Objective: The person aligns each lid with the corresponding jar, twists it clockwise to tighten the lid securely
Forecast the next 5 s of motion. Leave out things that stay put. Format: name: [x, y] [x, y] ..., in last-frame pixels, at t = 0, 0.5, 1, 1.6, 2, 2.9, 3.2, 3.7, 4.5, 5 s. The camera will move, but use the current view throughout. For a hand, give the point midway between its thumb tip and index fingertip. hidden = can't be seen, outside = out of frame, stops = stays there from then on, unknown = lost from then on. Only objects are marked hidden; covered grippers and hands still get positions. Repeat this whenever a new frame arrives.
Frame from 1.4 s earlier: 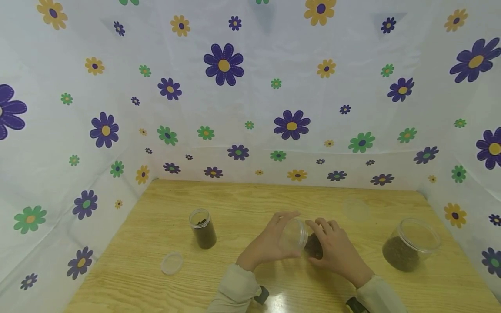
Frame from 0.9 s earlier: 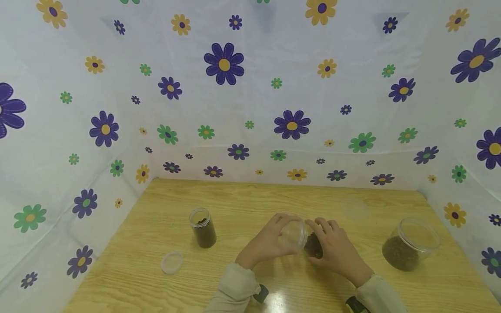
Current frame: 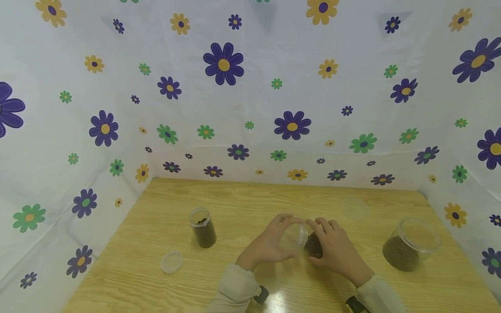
left hand: [290, 233] [290, 232] [290, 228] [289, 231] [290, 228] [288, 227] [288, 231] [288, 227] [286, 222] [288, 226]

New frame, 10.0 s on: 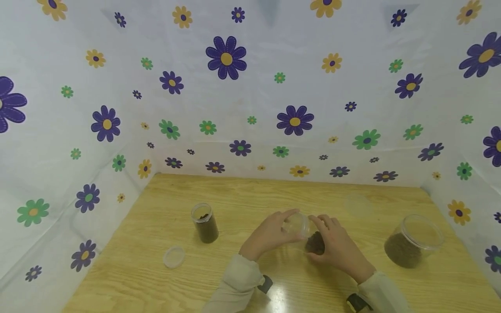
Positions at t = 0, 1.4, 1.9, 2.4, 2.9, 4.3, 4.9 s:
medium clear plastic jar with dark contents: [310, 237] [310, 238] [311, 238] [310, 238] [310, 238] [309, 230] [300, 214]
medium clear round lid: [295, 227] [296, 229] [296, 228] [295, 227] [293, 231] [300, 216] [297, 202]
left hand: [292, 218] [290, 225] [292, 221] [289, 219] [285, 224] [285, 213] [281, 197]
right hand: [297, 230] [297, 231] [297, 231] [296, 231] [296, 231] [299, 222] [292, 209]

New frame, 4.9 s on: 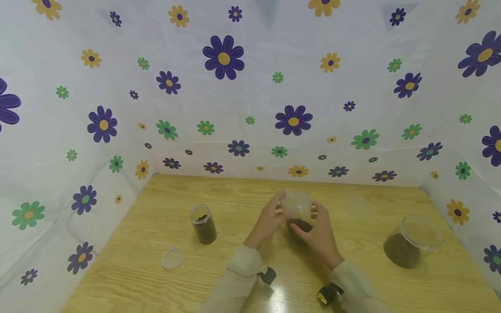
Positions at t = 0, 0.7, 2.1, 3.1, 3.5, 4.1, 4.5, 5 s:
medium clear plastic jar with dark contents: [299, 215] [294, 201] stops
medium clear round lid: [296, 203] [295, 187] stops
left hand: [279, 197] [276, 182] [274, 183] [271, 212] [257, 224] [258, 223] [270, 220] [290, 218]
right hand: [290, 210] [286, 197] [288, 199] [295, 215] [290, 226] [301, 226] [329, 226] [380, 229]

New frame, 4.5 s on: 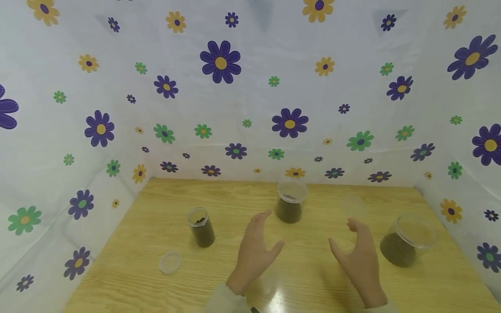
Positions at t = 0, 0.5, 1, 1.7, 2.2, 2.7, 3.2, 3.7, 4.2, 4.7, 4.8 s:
left hand: [268, 221] [287, 219] [290, 221] [308, 215] [324, 206] [333, 201] [342, 201] [350, 208] [347, 215] [348, 211] [349, 211]
right hand: [326, 226] [376, 228] [409, 230] [396, 230] stops

